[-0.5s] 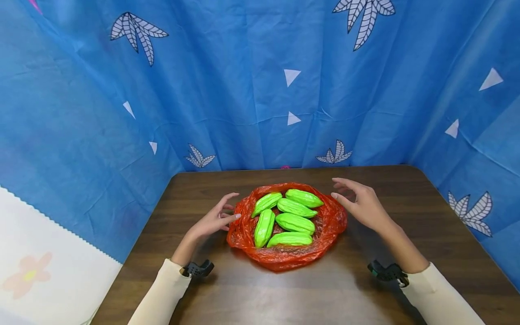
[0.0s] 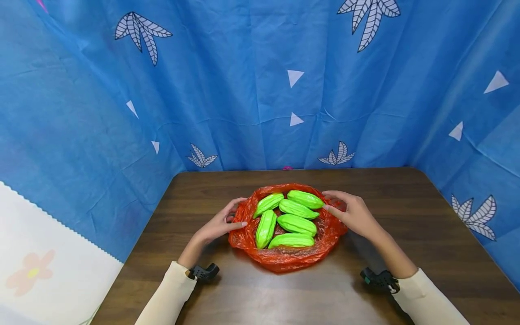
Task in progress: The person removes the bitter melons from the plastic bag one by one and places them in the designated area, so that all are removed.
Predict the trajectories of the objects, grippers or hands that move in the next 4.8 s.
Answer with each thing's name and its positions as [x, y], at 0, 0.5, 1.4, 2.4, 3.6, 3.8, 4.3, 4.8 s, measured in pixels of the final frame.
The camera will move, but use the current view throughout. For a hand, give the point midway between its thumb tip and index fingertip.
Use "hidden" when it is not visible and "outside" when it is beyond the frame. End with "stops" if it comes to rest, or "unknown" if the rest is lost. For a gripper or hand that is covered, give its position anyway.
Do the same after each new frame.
green bitter melon: [298, 209] [298, 209] [298, 209] [301, 209] [302, 209] [304, 209] [306, 207] [312, 204]
left hand: [245, 213] [248, 215] [252, 221] stops
right hand: [325, 202] [317, 209] [315, 213] [312, 214] [317, 215] [318, 213] [322, 210] [327, 206]

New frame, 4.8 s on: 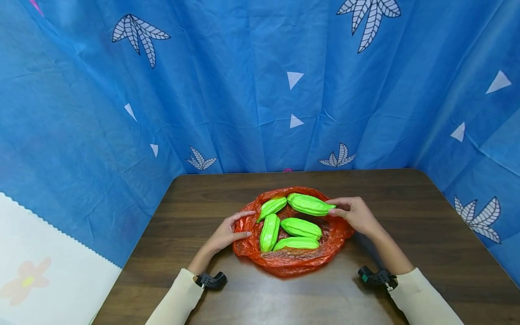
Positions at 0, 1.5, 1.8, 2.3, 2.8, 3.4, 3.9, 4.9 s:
green bitter melon: [313, 207] [339, 190] [346, 188] [353, 186] [362, 186] [366, 189] [369, 193] [370, 196]
right hand: [328, 209] [358, 194] [366, 192] [374, 190] [382, 192] [386, 196] [389, 199] [389, 203]

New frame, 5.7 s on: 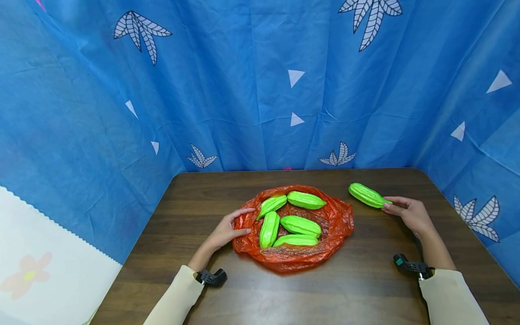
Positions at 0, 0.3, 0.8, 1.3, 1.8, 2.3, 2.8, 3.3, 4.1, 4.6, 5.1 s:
right hand: [388, 202] [388, 202] [389, 198] [393, 190] [385, 185] [377, 184] [362, 186] [349, 189] [340, 193] [336, 194] [326, 193]

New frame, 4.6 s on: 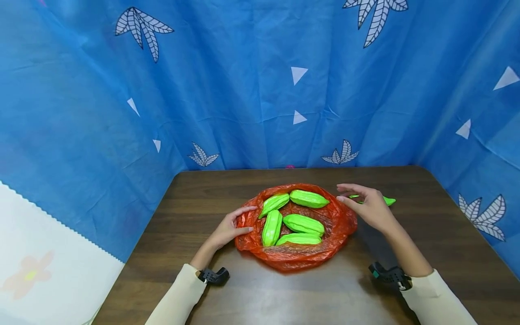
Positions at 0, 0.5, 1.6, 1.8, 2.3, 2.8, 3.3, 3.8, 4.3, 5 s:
right hand: [339, 193] [329, 192] [318, 196] [318, 197] [319, 199] [318, 200] [316, 202] [315, 203] [319, 199] [322, 194]

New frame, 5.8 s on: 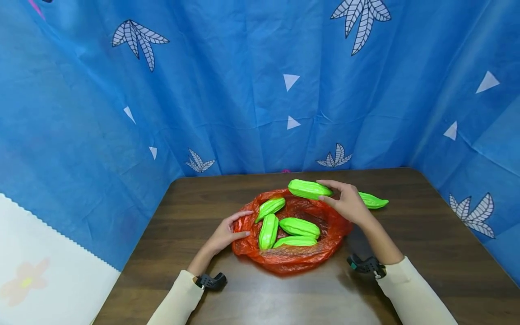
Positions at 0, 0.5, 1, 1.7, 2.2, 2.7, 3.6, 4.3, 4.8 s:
green bitter melon: [310, 190] [315, 190] [333, 188] [347, 184] [356, 182] [365, 181] [380, 181] [386, 184] [390, 185]
right hand: [319, 191] [326, 191] [344, 189] [360, 186] [369, 183] [379, 182] [394, 182] [401, 186] [406, 188]

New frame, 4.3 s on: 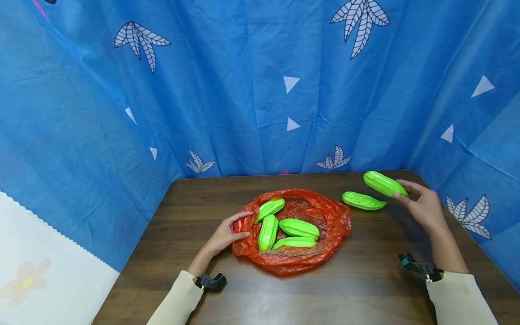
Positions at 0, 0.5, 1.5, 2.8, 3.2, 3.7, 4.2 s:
green bitter melon: [385, 185] [389, 186] [393, 191] [393, 197] stops
right hand: [400, 187] [404, 189] [408, 194] [408, 200] stops

